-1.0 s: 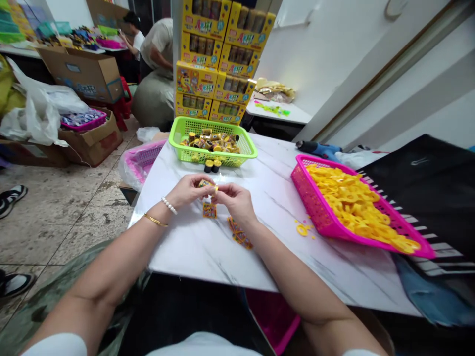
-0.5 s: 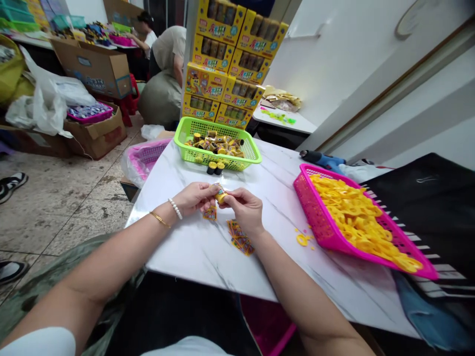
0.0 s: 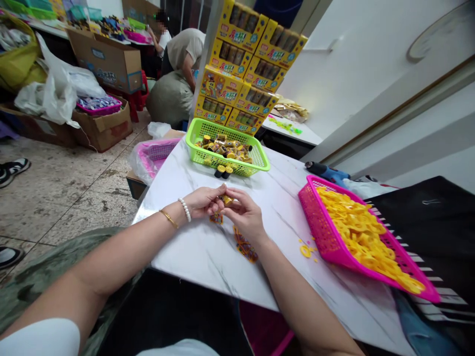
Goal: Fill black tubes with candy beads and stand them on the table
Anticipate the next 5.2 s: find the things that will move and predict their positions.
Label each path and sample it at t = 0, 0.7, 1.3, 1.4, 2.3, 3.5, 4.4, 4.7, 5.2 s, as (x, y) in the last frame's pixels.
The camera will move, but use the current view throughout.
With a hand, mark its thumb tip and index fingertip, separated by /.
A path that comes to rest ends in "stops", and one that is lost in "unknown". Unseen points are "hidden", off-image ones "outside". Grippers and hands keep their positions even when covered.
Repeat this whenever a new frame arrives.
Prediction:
black tube with yellow cap: (227, 172) (227, 172) (227, 172) (227, 172) (227, 172) (235, 178) (243, 180) (229, 190) (223, 191)
yellow printed label sleeve: (217, 218) (218, 214) (223, 197) (222, 195) (229, 185) (222, 182) (233, 179) (223, 189) (224, 190)
left hand: (231, 183)/(226, 201) (213, 211)/(214, 208) (218, 192)/(214, 190) (221, 190)/(215, 185) (230, 184)/(224, 185) (215, 181)/(218, 181) (225, 177)/(219, 178) (231, 192)/(225, 187) (229, 189)/(226, 187)
right hand: (222, 209)/(225, 195) (246, 233)/(243, 228) (223, 191)/(221, 192) (223, 192)/(223, 198) (228, 189)/(226, 195) (242, 180)/(239, 178) (242, 186)/(247, 180) (229, 198)/(233, 185) (223, 196)/(224, 185)

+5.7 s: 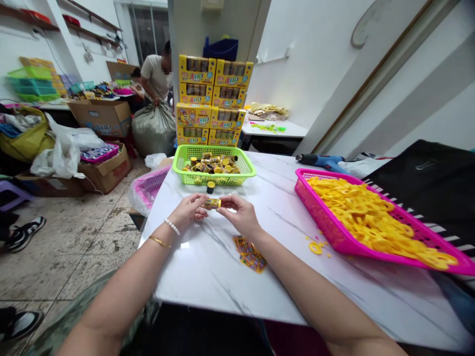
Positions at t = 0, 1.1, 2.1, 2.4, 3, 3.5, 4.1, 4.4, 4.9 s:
left hand: (213, 199)/(211, 201) (211, 197)/(212, 208) (226, 213)/(221, 217) (209, 198)/(205, 202) (206, 191)/(204, 198) (206, 196)/(204, 199) (204, 192)/(203, 198) (206, 193)/(203, 198) (206, 196)/(205, 199)
right hand: (216, 209)/(218, 202) (210, 211)/(208, 202) (225, 213)/(225, 211) (209, 196)/(213, 202) (209, 201)/(209, 191) (208, 200)/(210, 205) (209, 193)/(210, 200) stops

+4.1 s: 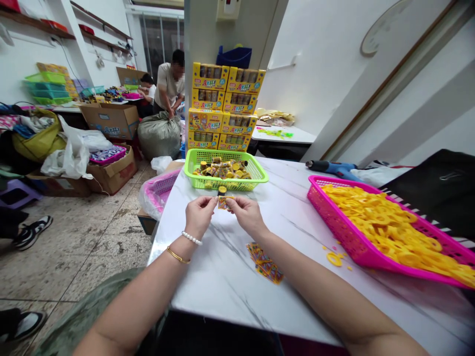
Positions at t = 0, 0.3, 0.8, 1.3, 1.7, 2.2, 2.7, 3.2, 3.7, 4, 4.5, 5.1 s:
black tube with yellow cap: (222, 192) (222, 192) (222, 192) (222, 190) (230, 200) (234, 203) (235, 202) (239, 205) (235, 207) (232, 212) (227, 248) (215, 331)
yellow printed label sleeve: (223, 203) (222, 204) (221, 203) (219, 203) (218, 204) (221, 204) (223, 205) (226, 205) (226, 206) (221, 210) (218, 246) (212, 328)
left hand: (219, 197)/(217, 203) (222, 198)/(218, 203) (221, 201)/(218, 203) (219, 203)/(215, 204) (217, 202)/(214, 203) (220, 204)/(220, 204) (222, 198)/(221, 201) (227, 205)/(221, 206) (231, 205)/(227, 203) (237, 214)/(228, 211) unknown
right hand: (225, 199)/(224, 205) (224, 200)/(223, 206) (224, 200)/(224, 208) (219, 192)/(222, 192) (228, 204)/(226, 195) (237, 202)/(235, 200) (234, 205)/(239, 199) (234, 210)/(239, 201) (233, 215)/(235, 205) (235, 217)/(230, 205) unknown

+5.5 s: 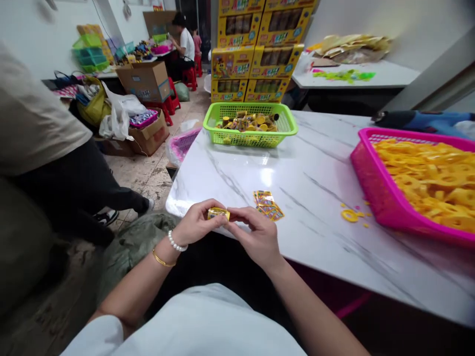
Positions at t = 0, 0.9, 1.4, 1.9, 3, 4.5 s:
left hand: (230, 218)/(226, 215) (212, 197)/(219, 215) (232, 203)/(230, 200) unknown
right hand: (227, 223)/(227, 211) (219, 222)/(212, 212) (255, 124)/(261, 104) (256, 133)/(251, 128) outside unknown

